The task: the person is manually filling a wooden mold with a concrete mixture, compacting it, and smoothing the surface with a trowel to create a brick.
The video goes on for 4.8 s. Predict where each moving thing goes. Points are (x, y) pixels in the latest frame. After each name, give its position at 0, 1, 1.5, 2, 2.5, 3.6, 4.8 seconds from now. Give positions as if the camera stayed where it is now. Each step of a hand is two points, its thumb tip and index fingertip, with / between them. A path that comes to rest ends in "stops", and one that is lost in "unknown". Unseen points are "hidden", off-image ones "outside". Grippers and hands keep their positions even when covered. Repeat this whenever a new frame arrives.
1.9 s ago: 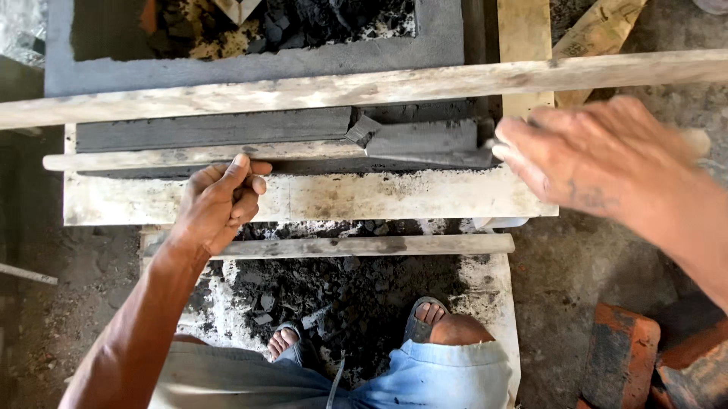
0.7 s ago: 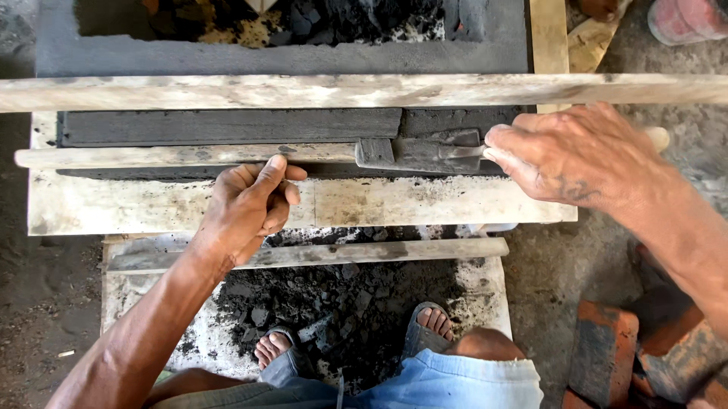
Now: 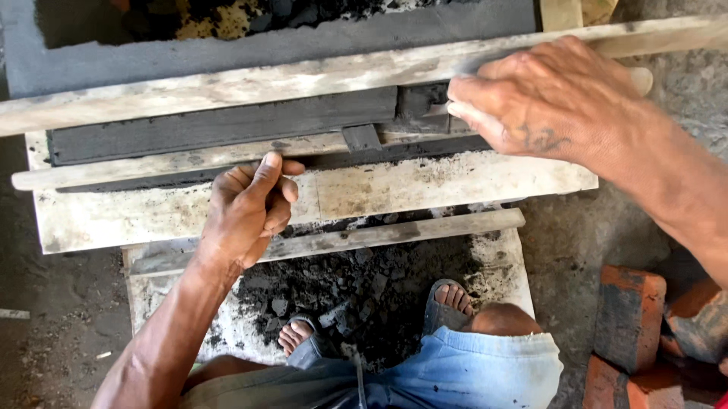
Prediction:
steel trowel with wooden handle: (438, 111) (408, 137) (365, 134) (352, 132) (377, 172) (321, 254) (314, 147)
left hand: (274, 159)/(303, 170) (239, 164)/(267, 168) (238, 167)/(268, 171) (235, 170)/(262, 179) (202, 174)/(225, 171) (334, 293)/(335, 232) (297, 247)/(242, 180)
right hand: (466, 112)/(495, 100) (467, 143)/(467, 132) (412, 123)/(436, 122) (409, 118)/(417, 115) (455, 203)/(439, 182) (370, 267)/(385, 298) (361, 149)/(381, 147)

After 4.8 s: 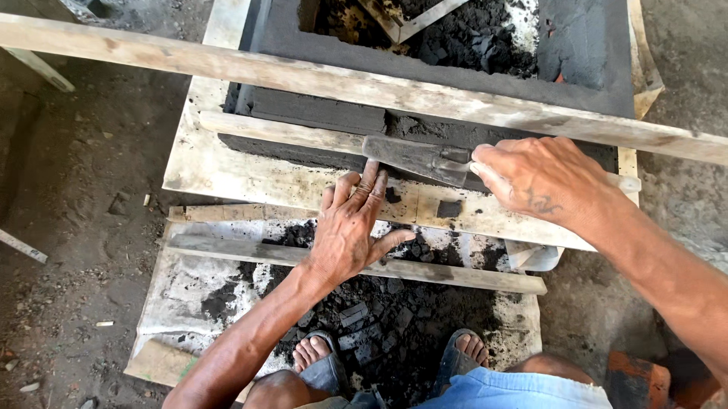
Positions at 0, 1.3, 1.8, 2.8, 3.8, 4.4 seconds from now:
steel trowel with wooden handle: (444, 164) (452, 201) (388, 151) (380, 141) (445, 213) (289, 147)
left hand: (413, 238)/(383, 173) (372, 231)/(359, 199) (345, 204)/(334, 177) (348, 209)/(338, 175) (314, 207)/(314, 182) (326, 211)/(320, 183)
right hand: (485, 173)/(504, 175) (504, 223)/(510, 223) (433, 158)/(441, 163) (415, 138)/(433, 145) (498, 235)/(502, 223) (337, 155)/(347, 164)

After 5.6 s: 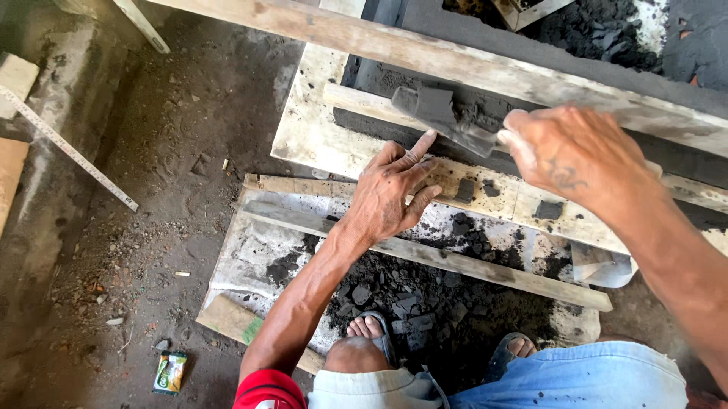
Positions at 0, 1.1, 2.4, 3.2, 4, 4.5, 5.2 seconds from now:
steel trowel with wooden handle: (472, 131) (564, 154) (534, 323) (530, 320) (584, 248) (525, 153) (482, 115)
lump of dark concrete mix: (436, 106) (522, 120) (495, 306) (404, 103) (512, 109) hidden hidden
left hand: (440, 188)/(438, 162) (450, 189)/(446, 163) (511, 327)/(511, 306) (423, 116)/(405, 106) (511, 124)/(530, 86) (392, 151)/(384, 129) (439, 161)/(424, 134)
right hand: (521, 147)/(533, 149) (626, 168)/(629, 170) (569, 324)/(566, 326) (549, 322)/(560, 315) (625, 276)/(632, 267) (575, 165)/(593, 182) (540, 118)/(540, 134)

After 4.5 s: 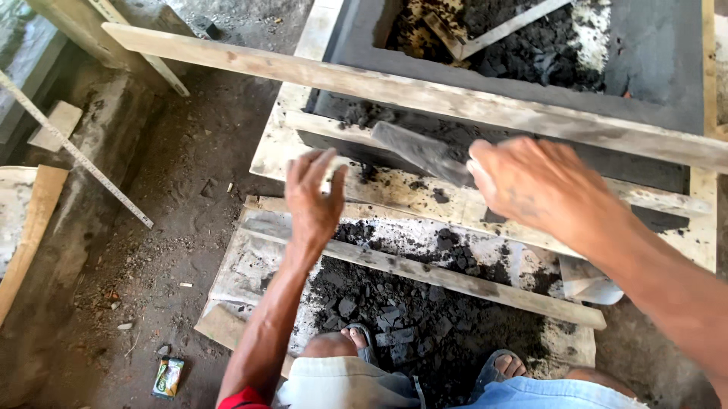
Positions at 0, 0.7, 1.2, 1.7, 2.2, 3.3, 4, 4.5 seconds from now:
steel trowel with wooden handle: (446, 162) (408, 132) (396, 127) (474, 146) (558, 178) (536, 227) (529, 169) (561, 179)
left hand: (343, 167)/(334, 148) (380, 173)/(366, 151) (385, 176)/(372, 158) (395, 181)/(377, 156) (450, 209)/(406, 154) (434, 209)/(420, 171) (437, 205)/(423, 167) (435, 211)/(421, 170)
right hand: (488, 171)/(504, 185) (452, 132)/(457, 146) (440, 128)/(438, 138) (521, 147)/(527, 151) (618, 195)/(626, 196) (580, 243)/(581, 233) (586, 183)/(596, 190) (630, 202)/(620, 184)

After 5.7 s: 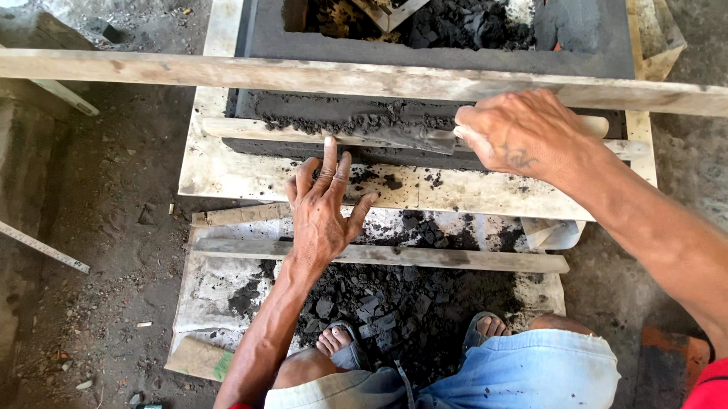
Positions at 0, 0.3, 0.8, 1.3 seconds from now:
steel trowel with wooden handle: (430, 139) (450, 144) (462, 140) (415, 150)
right hand: (477, 133)/(498, 141) (494, 140)/(511, 152) (511, 129)/(521, 141) (478, 136)/(477, 143)

